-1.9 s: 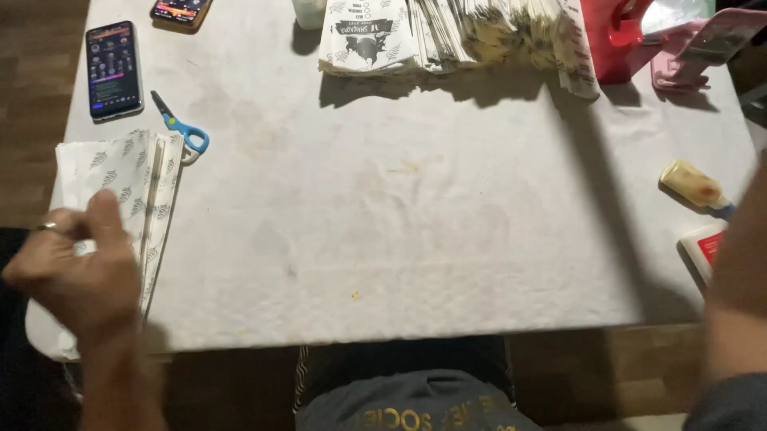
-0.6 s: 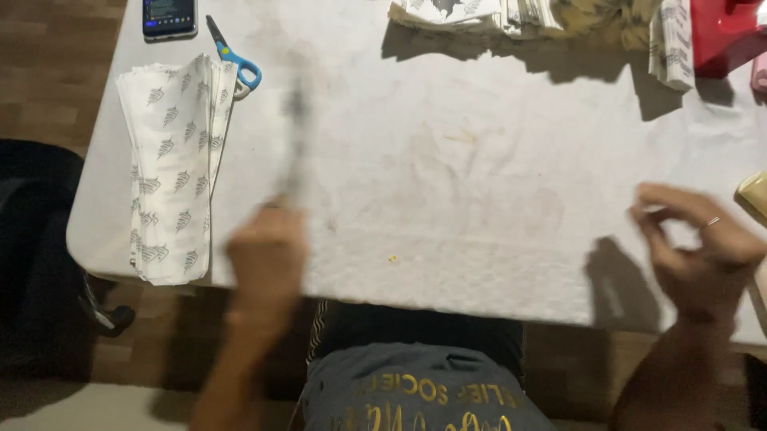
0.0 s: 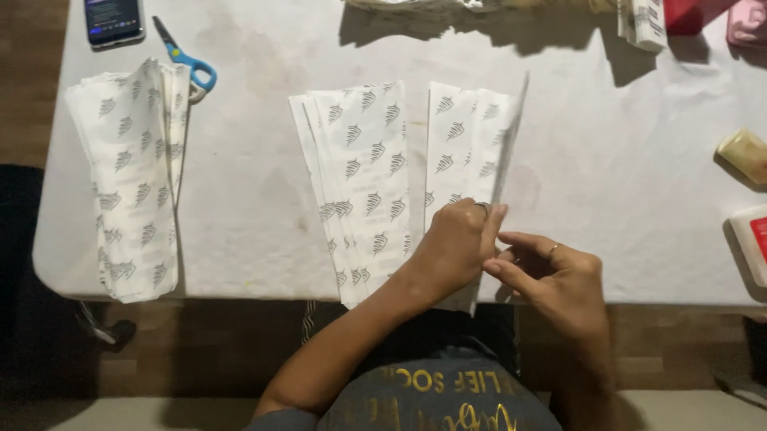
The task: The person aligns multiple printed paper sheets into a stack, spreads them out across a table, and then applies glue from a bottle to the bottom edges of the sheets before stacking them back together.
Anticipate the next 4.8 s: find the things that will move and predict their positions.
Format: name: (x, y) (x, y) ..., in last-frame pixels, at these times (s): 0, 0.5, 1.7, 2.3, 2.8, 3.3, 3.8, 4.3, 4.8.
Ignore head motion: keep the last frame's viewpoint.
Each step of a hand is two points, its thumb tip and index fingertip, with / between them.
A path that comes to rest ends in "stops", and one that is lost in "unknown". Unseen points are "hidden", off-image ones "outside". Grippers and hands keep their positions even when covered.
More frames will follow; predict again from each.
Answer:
leaf-printed paper sheet: (494, 174) (546, 176) (540, 174) (546, 176) (662, 181) (681, 178) stops
leaf-printed paper sheet: (449, 162) (449, 162) (449, 162) (449, 162) (463, 180) (467, 177) (499, 181) (502, 175) (516, 177)
left hand: (513, 211)/(489, 234) (517, 291)/(519, 280) (529, 285)/(525, 289) (521, 286)/(528, 289) (487, 305)/(481, 281) (489, 293)/(485, 288) (510, 298)/(504, 292) (510, 298)/(500, 290) (506, 291)/(498, 288)
right hand: (485, 268)/(499, 239) (554, 244)/(572, 220) (543, 285)/(567, 279) (543, 280)/(563, 277) (672, 275)/(688, 271) (618, 273)/(623, 271) (530, 310)/(527, 293) (532, 309)/(526, 292) (518, 294)/(525, 292)

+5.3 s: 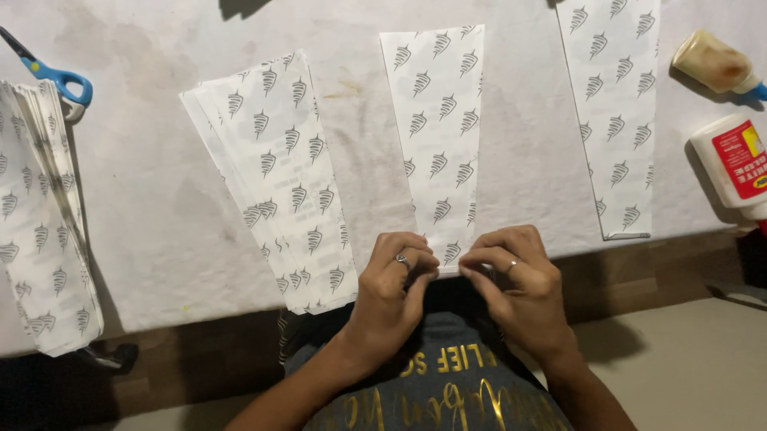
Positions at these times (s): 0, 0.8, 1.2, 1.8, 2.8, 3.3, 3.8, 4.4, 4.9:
leaf-printed paper sheet: (437, 141) (437, 142) (440, 146) (524, 133) (556, 120) stops
leaf-printed paper sheet: (284, 175) (284, 175) (284, 175) (284, 175) (290, 188) (402, 159) (391, 162) (381, 153) (496, 98)
leaf-printed paper sheet: hidden hidden hidden hidden hidden hidden hidden (380, 170) (333, 162)
left hand: (432, 266)/(434, 267) (432, 264)/(441, 262) (433, 267)/(449, 251) (371, 243)/(345, 216) (273, 229)/(242, 197) (372, 201)/(340, 181) (379, 205)/(358, 189) (388, 213)/(375, 194) (325, 210)/(310, 193)
right hand: (462, 262)/(462, 261) (463, 257)/(482, 242) (482, 251)/(490, 213) (579, 212)/(591, 204) (564, 206)/(573, 201) (434, 237)/(446, 220) (417, 235)/(445, 189) (451, 221)/(454, 206) (542, 202)/(537, 185)

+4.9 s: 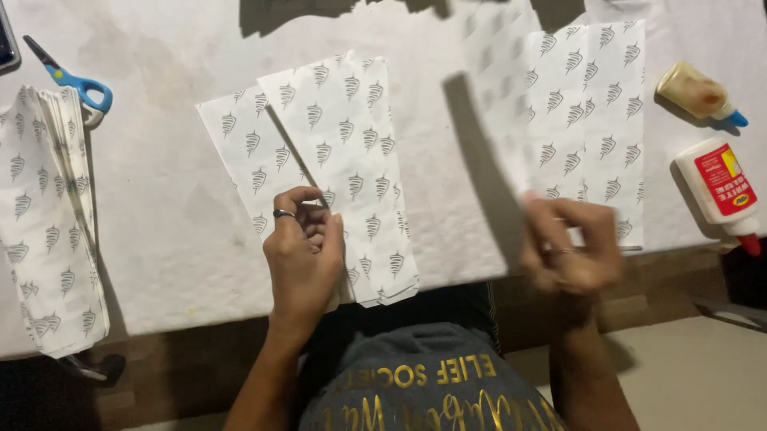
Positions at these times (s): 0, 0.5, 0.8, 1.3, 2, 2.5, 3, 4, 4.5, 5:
leaf-printed paper sheet: (501, 114) (484, 142) (485, 143) (486, 140) (491, 143) (492, 143) (484, 147) (500, 148) stops
leaf-printed paper sheet: (342, 170) (345, 167) (345, 167) (345, 167) (345, 167) (345, 167) (345, 167) (400, 130) (438, 152) (438, 151)
left hand: (333, 216)/(320, 198) (488, 276)/(489, 264) (505, 264)/(505, 255) (511, 264)/(508, 254) (511, 267)/(508, 265) (510, 259)/(503, 266) (473, 269)/(493, 258) (413, 263)/(397, 241) (466, 271)/(457, 261) (469, 272)/(461, 255)
right hand: (540, 212)/(536, 195) (551, 241)/(557, 229) (554, 269)/(536, 252) (538, 261)/(530, 253) (540, 271)/(526, 265) (520, 259)/(525, 256) (533, 258)/(521, 250) (453, 234)/(460, 237) (497, 237)/(502, 240) (491, 265)/(476, 261)

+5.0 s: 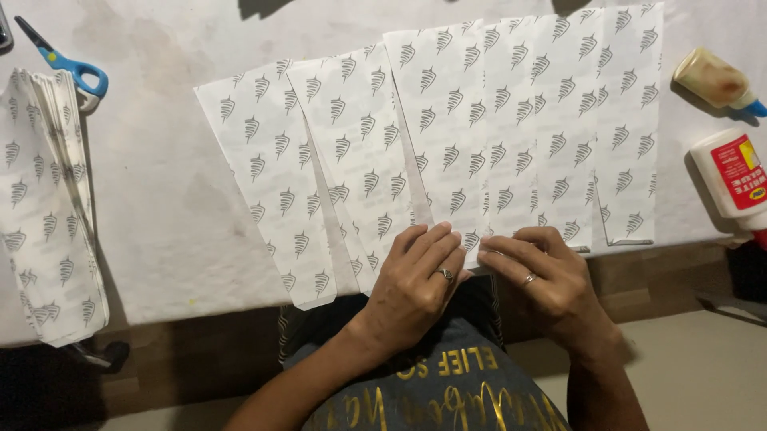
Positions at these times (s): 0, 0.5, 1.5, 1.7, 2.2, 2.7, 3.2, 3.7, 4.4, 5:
leaf-printed paper sheet: (358, 162) (358, 162) (358, 162) (358, 162) (362, 167) (340, 171) (400, 155) (392, 161) stops
leaf-printed paper sheet: hidden hidden hidden hidden hidden (375, 133) (341, 169) (332, 168) stops
left hand: (474, 266)/(465, 249) (469, 266)/(466, 258) (457, 260)/(455, 259) (452, 260)/(456, 256) (367, 250)/(363, 231) (390, 295)/(368, 283) (374, 284)/(368, 290) (398, 299)/(398, 286) (410, 284)/(406, 280) (401, 275)/(406, 273)
right hand: (496, 259)/(481, 254) (486, 265)/(476, 264) (474, 256)/(480, 247) (479, 255)/(479, 248) (442, 262)/(447, 244) (407, 261)/(420, 256) (434, 248)/(450, 249) (448, 264)/(457, 263) (434, 285)/(432, 271) (433, 267)/(430, 272)

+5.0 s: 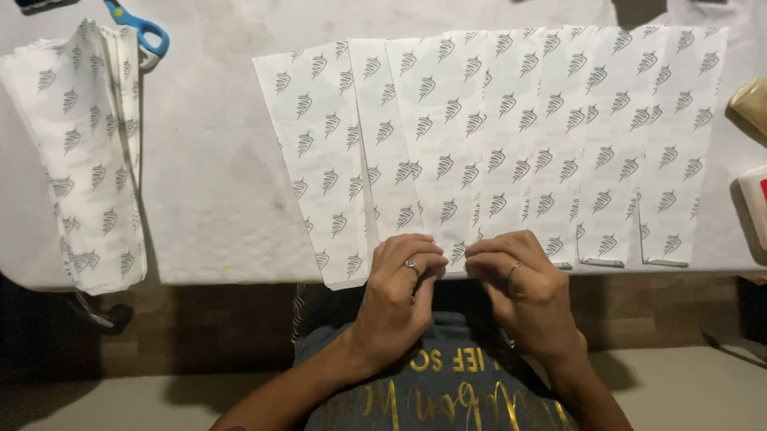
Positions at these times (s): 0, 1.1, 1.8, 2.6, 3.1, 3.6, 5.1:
leaf-printed paper sheet: (319, 156) (319, 156) (319, 156) (309, 164) (306, 161) (292, 168) (217, 214)
left hand: (437, 265)/(444, 264) (389, 277)/(387, 274) (390, 268)/(388, 272) (326, 294)/(313, 277) (309, 284)/(313, 274) (324, 286)/(321, 280) (91, 224)/(105, 235)
right hand: (470, 262)/(468, 265) (409, 280)/(416, 277) (409, 267)/(416, 272) (382, 277)/(378, 266) (340, 283)/(336, 284) (343, 283)/(343, 281) (359, 268)/(347, 276)

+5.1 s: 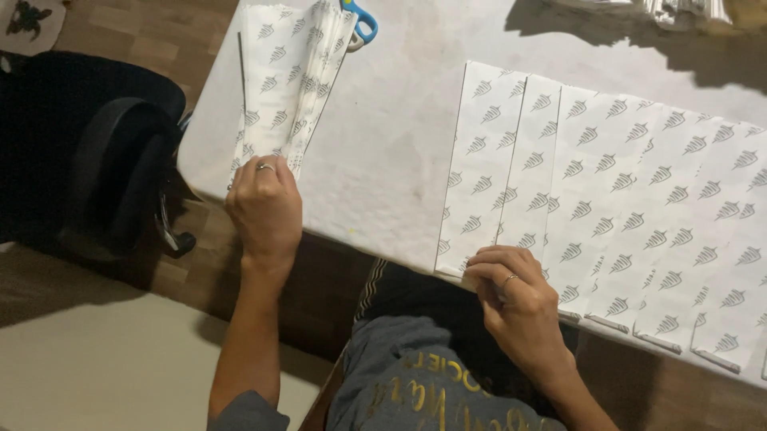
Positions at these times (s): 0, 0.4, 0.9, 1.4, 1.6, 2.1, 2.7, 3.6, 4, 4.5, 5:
leaf-printed paper sheet: hidden hidden hidden (283, 88) (358, 88) (447, 135) (439, 143) (448, 140) (444, 142) (433, 143) (436, 148)
leaf-printed paper sheet: hidden hidden hidden hidden hidden (322, 144) (328, 149) (376, 117) (367, 125) stops
left hand: (274, 156)/(279, 168) (285, 164)/(283, 171) (301, 147)/(274, 144) (265, 139)/(272, 148) (312, 144)/(314, 157) (469, 208)/(441, 206) (363, 214)/(328, 191) (383, 216)/(383, 212) (386, 239)/(388, 234) (393, 244)/(397, 236) (394, 256)/(395, 251)
right hand: (480, 272)/(471, 275) (479, 275)/(470, 276) (481, 275)/(472, 277) (481, 276)/(473, 277) (480, 275)/(473, 276) (479, 276)/(472, 279) (394, 249)/(396, 239) (389, 245)/(391, 244) (413, 237)/(409, 238) (398, 246)/(396, 250) (406, 260)/(405, 260)

